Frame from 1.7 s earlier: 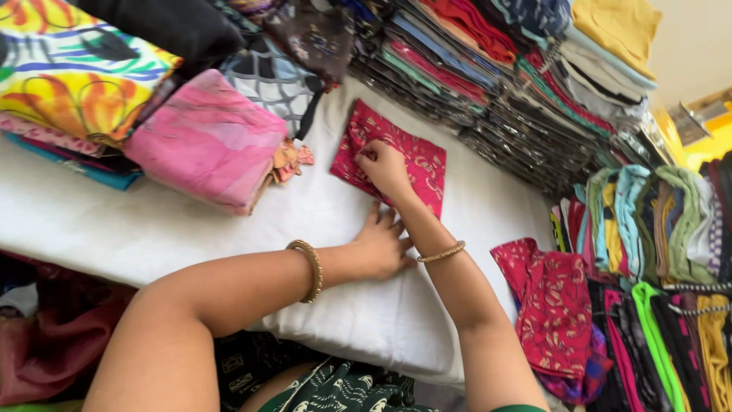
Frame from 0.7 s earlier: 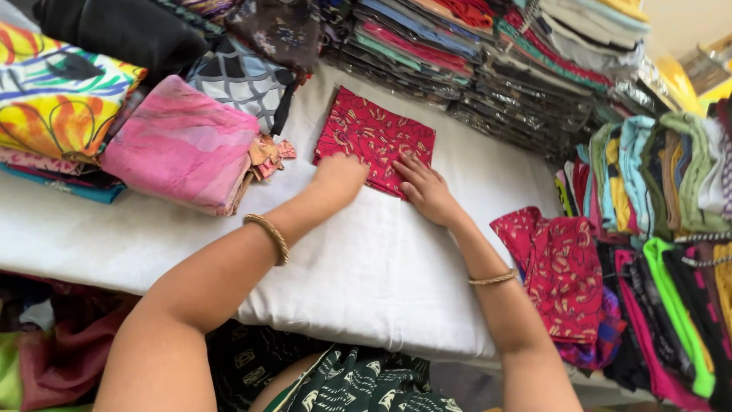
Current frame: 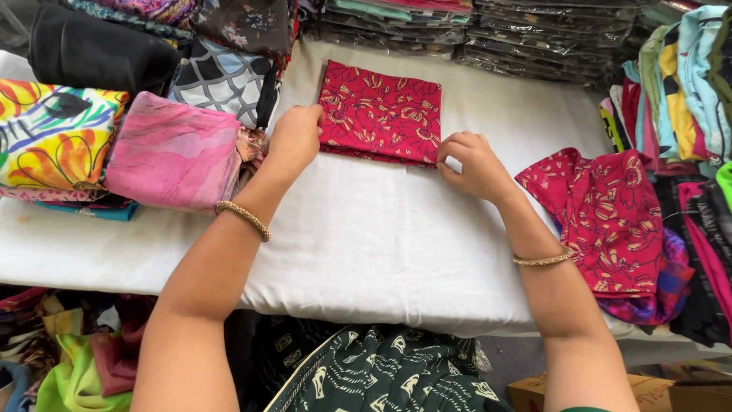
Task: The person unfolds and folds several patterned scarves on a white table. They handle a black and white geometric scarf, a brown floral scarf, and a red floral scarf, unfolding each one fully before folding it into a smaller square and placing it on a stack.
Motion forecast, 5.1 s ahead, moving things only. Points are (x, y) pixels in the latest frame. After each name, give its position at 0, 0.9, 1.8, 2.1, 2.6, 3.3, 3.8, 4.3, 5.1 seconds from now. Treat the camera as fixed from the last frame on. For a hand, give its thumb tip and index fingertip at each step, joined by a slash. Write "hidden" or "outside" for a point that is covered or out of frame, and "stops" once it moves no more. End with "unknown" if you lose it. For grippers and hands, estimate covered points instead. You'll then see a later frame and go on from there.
red floral scarf: (381, 113) (381, 117) (388, 126) (386, 125) (386, 128) (397, 101) (403, 140) (369, 135) (370, 138)
left hand: (315, 127)/(318, 120) (329, 133)/(332, 124) (337, 88)/(330, 80) (333, 107)/(323, 79) (359, 119)/(361, 104) (343, 101)/(332, 74) (388, 165)/(399, 139) (421, 196)/(399, 152) (357, 142)/(355, 137)
right hand: (440, 167)/(440, 162) (415, 176)/(417, 141) (446, 120)/(448, 118) (443, 120)/(448, 120) (423, 127)/(426, 105) (449, 125)/(454, 112) (463, 148)/(449, 142) (367, 124)/(357, 121) (374, 138)/(360, 117)

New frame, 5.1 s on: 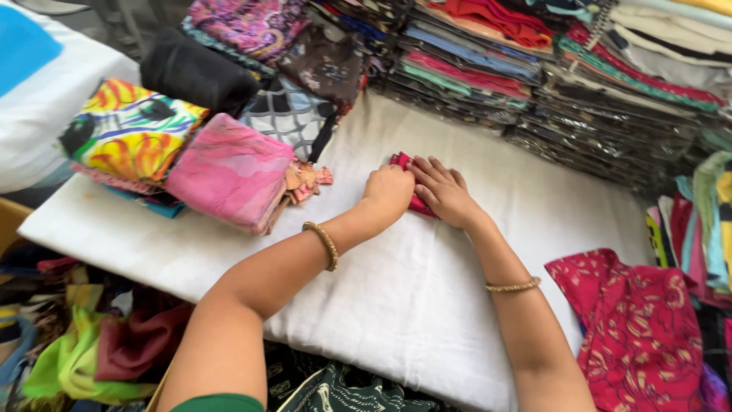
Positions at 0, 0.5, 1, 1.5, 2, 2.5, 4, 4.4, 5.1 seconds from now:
red floral scarf: (414, 187) (426, 190) (456, 154) (409, 107) (319, 110) (316, 119) (336, 117) stops
red floral scarf: (635, 326) (635, 326) (635, 326) (635, 326) (635, 326) (635, 326) (442, 184) (451, 217) (452, 180)
left hand: (401, 188)/(400, 183) (409, 177)/(410, 160) (420, 147)/(406, 109) (354, 106)/(377, 89) (291, 107)/(299, 86) (307, 117)/(304, 91) (455, 126)/(465, 119) (484, 120)/(515, 112) (283, 22)/(298, 26)
right hand: (418, 188)/(408, 166) (437, 173)/(441, 146) (455, 154)/(458, 137) (432, 169)/(424, 171) (422, 179)/(419, 179) (419, 182)/(417, 181) (512, 163)/(527, 131) (533, 182)/(534, 155) outside

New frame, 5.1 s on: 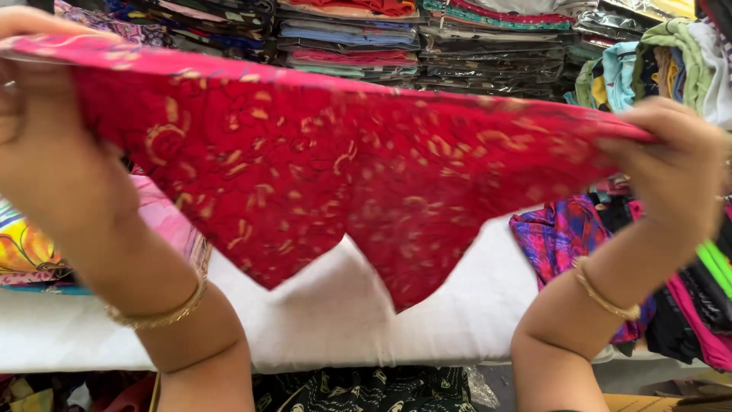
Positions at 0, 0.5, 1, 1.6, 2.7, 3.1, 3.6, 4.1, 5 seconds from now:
red floral scarf: (349, 160) (401, 183) (392, 179) (377, 172) (376, 185) (389, 152) (386, 146) (386, 150) (388, 102)
left hand: (60, 63)/(83, 62) (218, 32)/(222, 32) (375, 150)/(373, 120) (304, 208)/(283, 200) (256, 209)/(259, 184) (290, 109)/(286, 109) (289, 91)/(286, 93) (290, 103)/(284, 106) (274, 54)/(263, 33)
right hand: (595, 139)/(607, 126) (589, 90)/(599, 81) (439, 125)/(437, 102) (504, 255)/(485, 225) (550, 219)/(543, 203) (482, 130)/(487, 127) (483, 119)/(489, 116) (477, 122)/(485, 123) (517, 80)/(528, 73)

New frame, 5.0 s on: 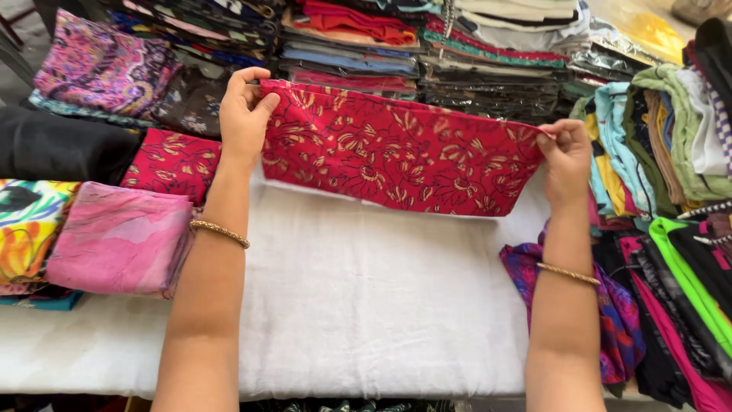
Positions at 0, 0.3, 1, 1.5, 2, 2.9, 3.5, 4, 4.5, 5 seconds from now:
red floral scarf: (398, 152) (413, 142) (405, 168) (392, 205) (386, 200) (384, 194) (390, 195) (390, 195) (389, 200) (394, 200)
left hand: (277, 96)/(268, 73) (274, 89)/(276, 63) (253, 81)/(241, 45) (341, 153)/(347, 142) (337, 179)/(327, 156) (404, 279)/(412, 247) (280, 211)/(262, 203) (311, 204)/(297, 185) (329, 171)/(317, 150) (293, 170)/(284, 162)
right hand: (535, 138)/(548, 133) (571, 135)/(585, 130) (584, 138)/(591, 132) (484, 161)/(483, 146) (463, 184)/(475, 170) (406, 219)/(402, 197) (467, 211)/(472, 189) (479, 214)/(489, 193) (474, 213)/(483, 192) (493, 216)/(509, 211)

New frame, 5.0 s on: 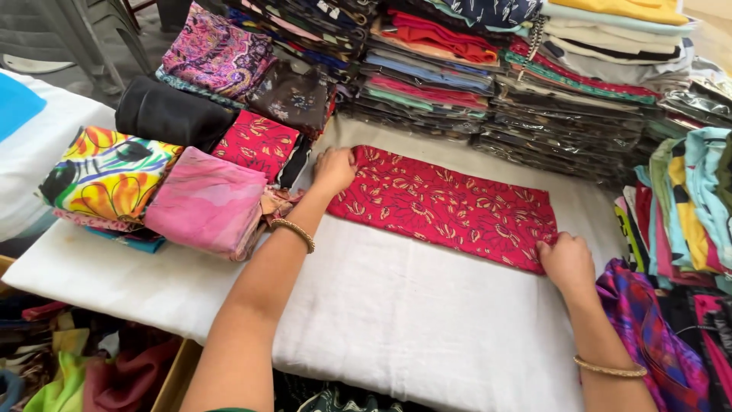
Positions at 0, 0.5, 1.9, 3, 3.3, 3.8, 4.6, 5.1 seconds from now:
red floral scarf: (440, 208) (437, 209) (443, 194) (429, 191) (432, 191) (428, 168) (435, 202) (441, 194)
left hand: (350, 165)/(343, 156) (331, 164)/(322, 147) (348, 157)/(346, 150) (381, 203)/(386, 167) (353, 178)/(376, 174) (359, 126)/(362, 118) (347, 154)/(343, 145) (337, 159)/(331, 151)
right hand: (541, 241)/(560, 239) (542, 267)/(567, 242) (551, 197)/(555, 195) (506, 218)/(525, 196) (484, 237)/(479, 201) (505, 223)/(508, 200) (553, 205)/(555, 199) (561, 214)/(568, 195)

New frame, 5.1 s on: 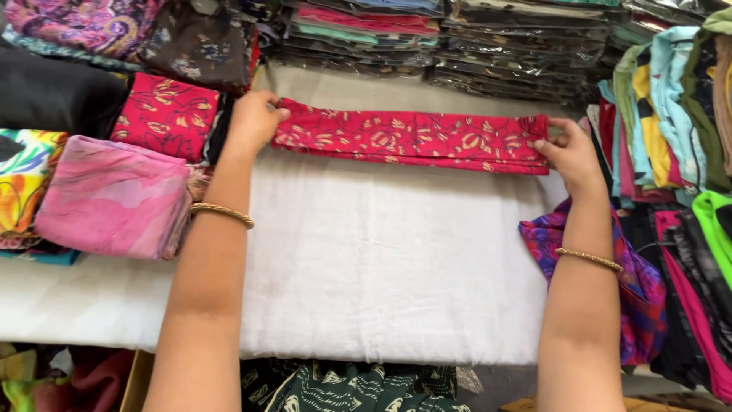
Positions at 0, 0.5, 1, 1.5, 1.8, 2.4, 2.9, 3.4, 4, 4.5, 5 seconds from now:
red floral scarf: (409, 137) (413, 147) (409, 144) (413, 143) (405, 140) (398, 131) (349, 122) stops
left hand: (286, 112)/(278, 103) (300, 120)/(288, 125) (293, 114)/(303, 107) (321, 118)/(317, 97) (343, 126)/(335, 103) (283, 96)/(288, 91) (287, 98)/(292, 90) (295, 90)/(297, 87) (310, 110)/(310, 89) stops
right hand: (537, 143)/(543, 120) (534, 144)/(539, 134) (533, 144)/(540, 134) (522, 125)/(528, 111) (472, 141)/(482, 122) (515, 138)/(529, 138) (343, 96)/(348, 87) (307, 95)/(310, 102) (400, 130)/(402, 109) (397, 146)/(391, 122) (407, 143)/(409, 121)

